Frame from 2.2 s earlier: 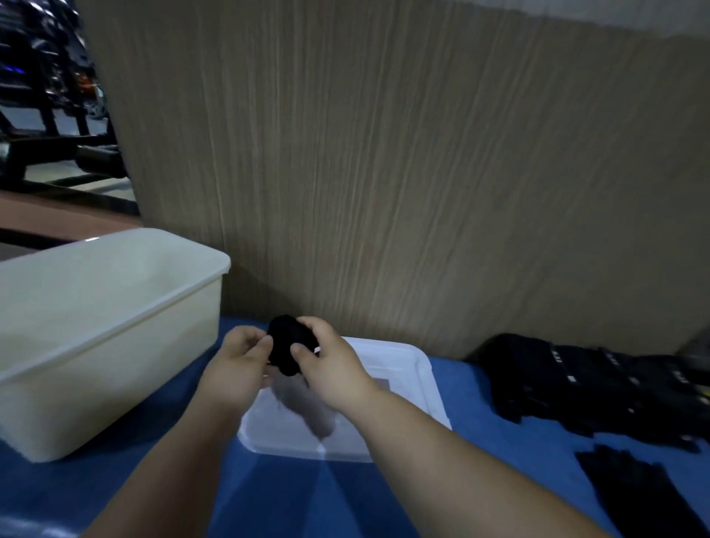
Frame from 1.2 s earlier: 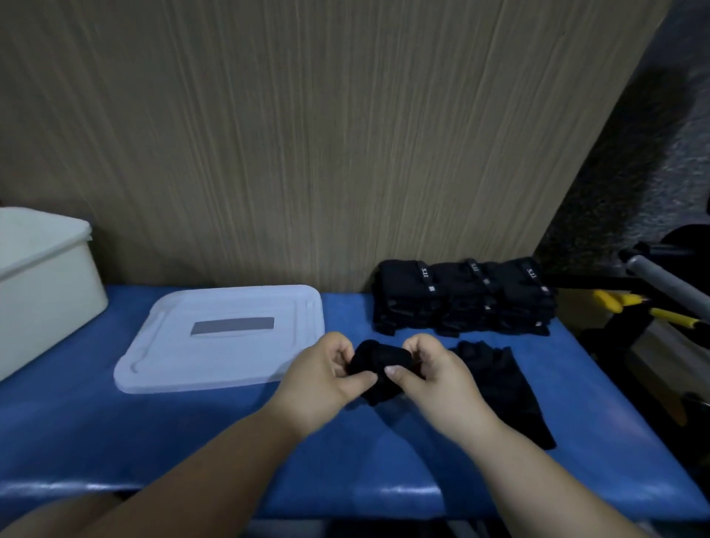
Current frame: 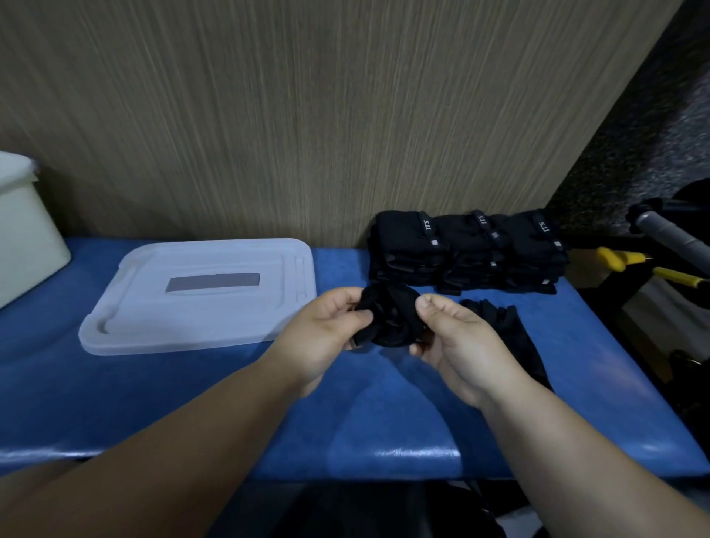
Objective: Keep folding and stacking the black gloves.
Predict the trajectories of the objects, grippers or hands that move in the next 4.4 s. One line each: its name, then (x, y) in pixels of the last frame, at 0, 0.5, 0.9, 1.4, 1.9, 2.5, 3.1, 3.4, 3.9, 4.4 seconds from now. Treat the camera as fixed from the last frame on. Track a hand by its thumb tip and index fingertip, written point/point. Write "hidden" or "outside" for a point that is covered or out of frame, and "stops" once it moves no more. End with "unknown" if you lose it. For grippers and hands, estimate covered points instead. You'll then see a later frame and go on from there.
black fingerless glove: (390, 314) (388, 314) (402, 316) (392, 319) (390, 318) (380, 311) (383, 311) (389, 315) (401, 306) (406, 330)
left hand: (369, 312)/(384, 302) (373, 309)/(381, 298) (388, 346)/(390, 299) (379, 329)/(375, 308) (372, 328)/(387, 316) (374, 314)/(365, 305) (352, 303)/(363, 303) (365, 303)/(363, 292) (354, 295)/(376, 295) (377, 337)/(399, 312)
right hand: (411, 301)/(395, 310) (413, 293)/(398, 306) (395, 320)/(420, 322) (391, 326)/(412, 328) (402, 309)/(387, 305) (404, 318)/(400, 298) (412, 306)/(409, 307) (419, 301)/(408, 296) (443, 296)/(427, 278) (430, 299)/(424, 295)

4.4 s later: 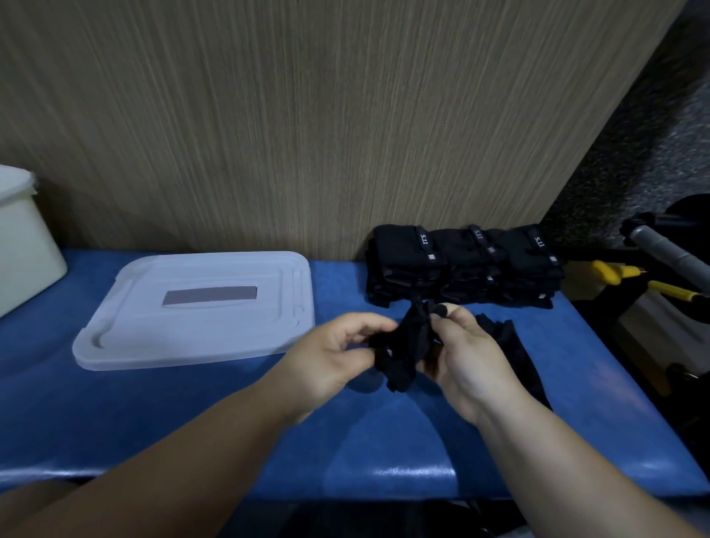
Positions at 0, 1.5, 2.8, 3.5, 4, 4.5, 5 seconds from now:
black fingerless glove: (404, 346) (389, 341) (369, 349) (363, 345) (395, 372) stops
black fingerless glove: (517, 357) (517, 357) (517, 357) (517, 357) (517, 357) (517, 357) (499, 370)
left hand: (374, 353)/(397, 328) (366, 339)/(364, 342) (375, 321)/(373, 343) (350, 304)/(365, 307) (377, 345)/(351, 302) (386, 377)/(388, 334) (388, 375)/(389, 321)
right hand: (428, 314)/(421, 311) (387, 354)/(423, 360) (402, 370)/(408, 364) (388, 385)/(367, 374) (406, 336)/(422, 314) (387, 370)/(389, 327) (483, 325)/(493, 302)

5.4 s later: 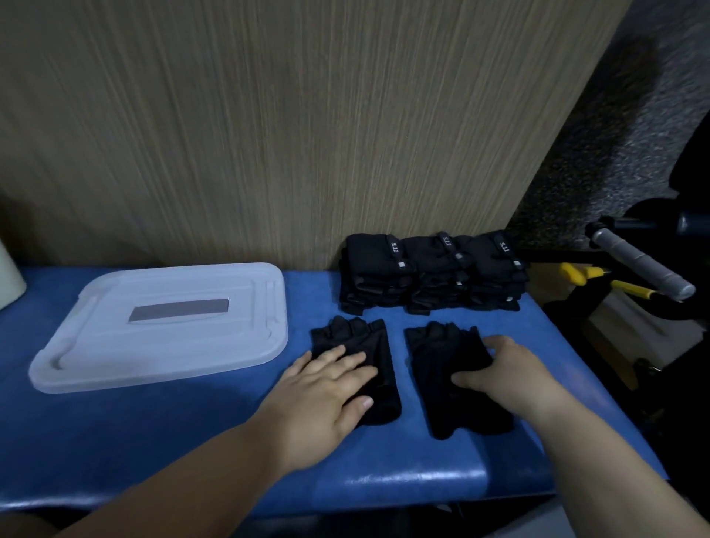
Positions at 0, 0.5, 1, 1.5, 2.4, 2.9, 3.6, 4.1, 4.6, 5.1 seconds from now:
black fingerless glove: (361, 368) (361, 371) (346, 394) (338, 396) (349, 386) (355, 384) (354, 384) (360, 371) (366, 352) (368, 358)
black fingerless glove: (455, 377) (423, 362) (373, 372) (367, 357) (356, 361) (361, 366) (356, 364) (354, 354) (364, 358) (364, 364)
left hand: (371, 391)/(379, 357) (372, 390)/(384, 353) (351, 335)/(351, 369) (350, 341)/(361, 336) (337, 367)/(340, 326) (342, 366)/(365, 341) (308, 398)/(341, 353) (350, 386)/(346, 370) (340, 356)/(339, 334) (332, 355)/(327, 319)
right hand: (450, 377)/(475, 347) (412, 321)/(415, 305) (389, 359)/(411, 344) (389, 335)/(386, 332) (372, 353)/(380, 321) (376, 352)/(360, 325) (407, 380)/(374, 341) (389, 418)/(366, 372) (380, 359)/(386, 372) (385, 343)/(420, 376)

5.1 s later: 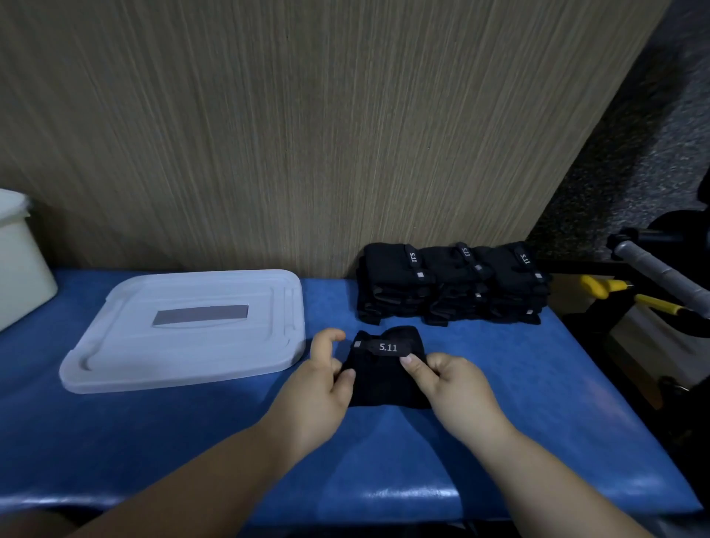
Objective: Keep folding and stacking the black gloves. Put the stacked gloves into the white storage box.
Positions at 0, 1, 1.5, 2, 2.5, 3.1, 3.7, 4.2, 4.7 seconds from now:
black fingerless glove: (386, 368) (388, 380) (370, 390) (395, 345) (450, 264) (466, 243) (455, 253) (450, 257) (446, 252)
black fingerless glove: (386, 376) (388, 387) (368, 397) (392, 353) (449, 271) (467, 250) (456, 257) (451, 261) (446, 259)
left hand: (350, 364)/(346, 328) (364, 394)/(384, 351) (360, 375)/(340, 362) (389, 333)/(389, 328) (431, 250)/(417, 244) (456, 234)/(430, 214) (456, 246)/(443, 230) (451, 252)/(437, 239) (433, 225)/(420, 225)
right hand: (404, 354)/(440, 390) (400, 361)/(389, 330) (374, 397)/(399, 353) (408, 347)/(406, 343) (466, 262)/(468, 263) (480, 234)/(500, 228) (473, 243)/(457, 230) (471, 252)/(455, 238) (463, 221)/(456, 214)

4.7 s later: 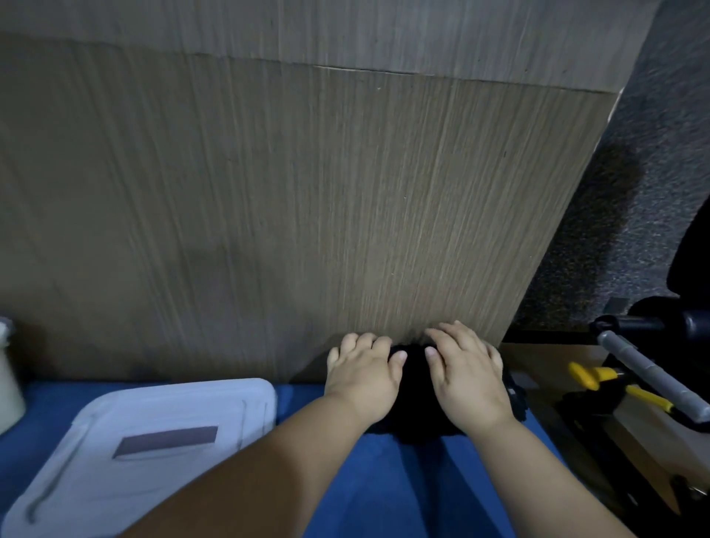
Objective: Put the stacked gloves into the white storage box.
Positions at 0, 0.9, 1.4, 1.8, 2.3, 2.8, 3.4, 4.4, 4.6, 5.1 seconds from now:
white storage box: (8, 383) (8, 383) outside (4, 402) (172, 389) (225, 386) (180, 393) (86, 414) (75, 419) (38, 436)
left hand: (400, 347)/(391, 340) outside outside outside outside (25, 512)/outside outside outside outside (132, 512)/(101, 524)
right hand: (428, 347)/(425, 331) outside outside (55, 387)/(55, 378) (222, 430)/(215, 419) (284, 438)/(288, 419) (242, 461)/(241, 435) (196, 439)/(197, 407) (201, 439)/(218, 402) (253, 447)/(250, 455)

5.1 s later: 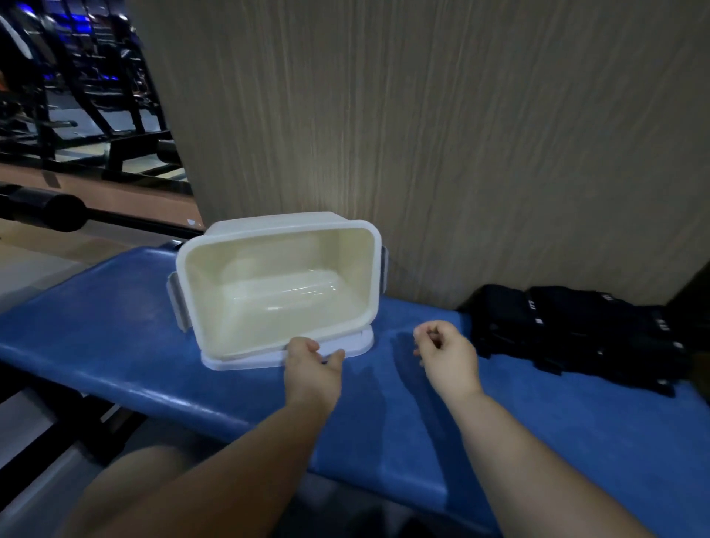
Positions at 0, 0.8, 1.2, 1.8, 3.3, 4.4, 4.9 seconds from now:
folded pair of black gloves: (509, 306) (499, 308) (505, 301) (446, 336) (319, 312) (318, 294) (318, 293)
left hand: (336, 349)/(319, 350) (513, 305)/(491, 318) (512, 300)/(490, 298) (431, 320)/(429, 308) (295, 306)/(302, 299) (302, 289)/(304, 277) (337, 302)/(334, 306)
right hand: (419, 330)/(417, 334) (524, 342)/(530, 311) (530, 328)/(535, 306) (471, 291)/(467, 303) (318, 317)/(315, 297) (324, 301)/(321, 275) (365, 307)/(359, 299)

